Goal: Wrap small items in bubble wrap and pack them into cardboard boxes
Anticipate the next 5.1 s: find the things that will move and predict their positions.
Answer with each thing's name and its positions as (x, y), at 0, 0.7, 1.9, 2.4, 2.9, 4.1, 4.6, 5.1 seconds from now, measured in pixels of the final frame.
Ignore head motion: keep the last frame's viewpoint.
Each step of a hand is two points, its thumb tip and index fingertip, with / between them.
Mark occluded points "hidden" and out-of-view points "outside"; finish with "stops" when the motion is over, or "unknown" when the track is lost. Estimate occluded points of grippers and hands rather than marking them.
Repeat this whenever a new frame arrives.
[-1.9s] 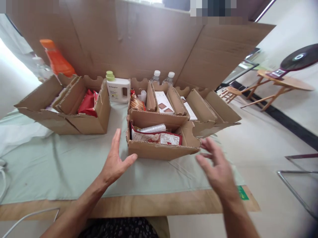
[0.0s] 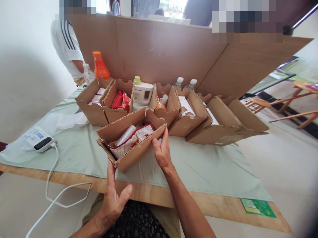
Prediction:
cardboard box with red-and-white packet and silver tube: (133, 140) (130, 134) (142, 103) stops
cardboard box with red snack bags: (118, 100) (118, 100) (118, 100) (113, 119) (149, 160) (166, 134) stops
bubble wrap sheet: (67, 122) (67, 122) (67, 122) (67, 122) (67, 122) (65, 119) (58, 126) (155, 169)
left hand: (127, 182)/(111, 160) (138, 189)/(126, 163) (131, 161)/(133, 150) (101, 157)/(91, 146) (122, 169)/(118, 155) (85, 132)/(84, 124) (50, 134)/(36, 122) (150, 180)/(156, 168)
right hand: (153, 139)/(162, 125) (150, 128)/(151, 115) (134, 127)/(132, 117) (120, 139)/(115, 138) (173, 187)/(177, 165) (173, 160)/(178, 154) (177, 159)/(181, 152) (155, 182)/(157, 165)

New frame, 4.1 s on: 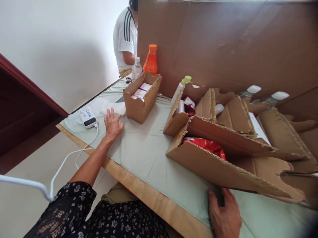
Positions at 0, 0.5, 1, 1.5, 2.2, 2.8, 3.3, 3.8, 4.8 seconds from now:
bubble wrap sheet: (109, 107) (107, 116) (203, 207) (217, 233) (189, 225) (186, 231) (177, 215) (181, 217) (183, 218)
left hand: (121, 123)/(122, 116) (102, 121)/(94, 108) (184, 209)/(196, 198) (182, 224)/(195, 208) (168, 174)/(167, 176) (164, 197)/(176, 191) (164, 199)/(170, 183) (163, 199)/(170, 183) (168, 200)/(175, 186)
right hand: (210, 190)/(217, 185) (219, 194)/(225, 186) (187, 212)/(191, 190) (211, 221)/(199, 210) outside (186, 225)/(189, 206) (174, 223)/(178, 205) outside/(179, 227) outside

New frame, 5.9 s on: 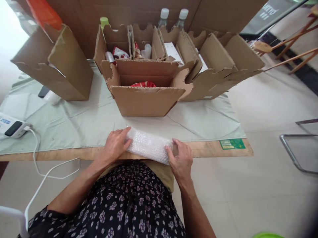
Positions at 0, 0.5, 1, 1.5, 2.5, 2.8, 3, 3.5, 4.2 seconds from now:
bubble wrap sheet: (149, 145) (149, 144) (144, 151) (147, 146) (148, 141) (148, 138) (149, 135) (143, 141) (210, 72)
left hand: (128, 138)/(129, 127) (128, 140)/(125, 137) (138, 163)/(136, 164) (128, 165)/(130, 155) (141, 156)/(141, 144) (141, 144)/(145, 140) (142, 140)/(144, 136) (147, 147)/(148, 140) (133, 105)/(127, 77)
right hand: (168, 145)/(172, 140) (169, 145)/(172, 143) (157, 126)/(155, 114) (152, 166)/(142, 157) (153, 158)/(147, 153) (155, 149)/(153, 140) (154, 149)/(151, 141) (152, 149)/(149, 143) (217, 84)/(217, 74)

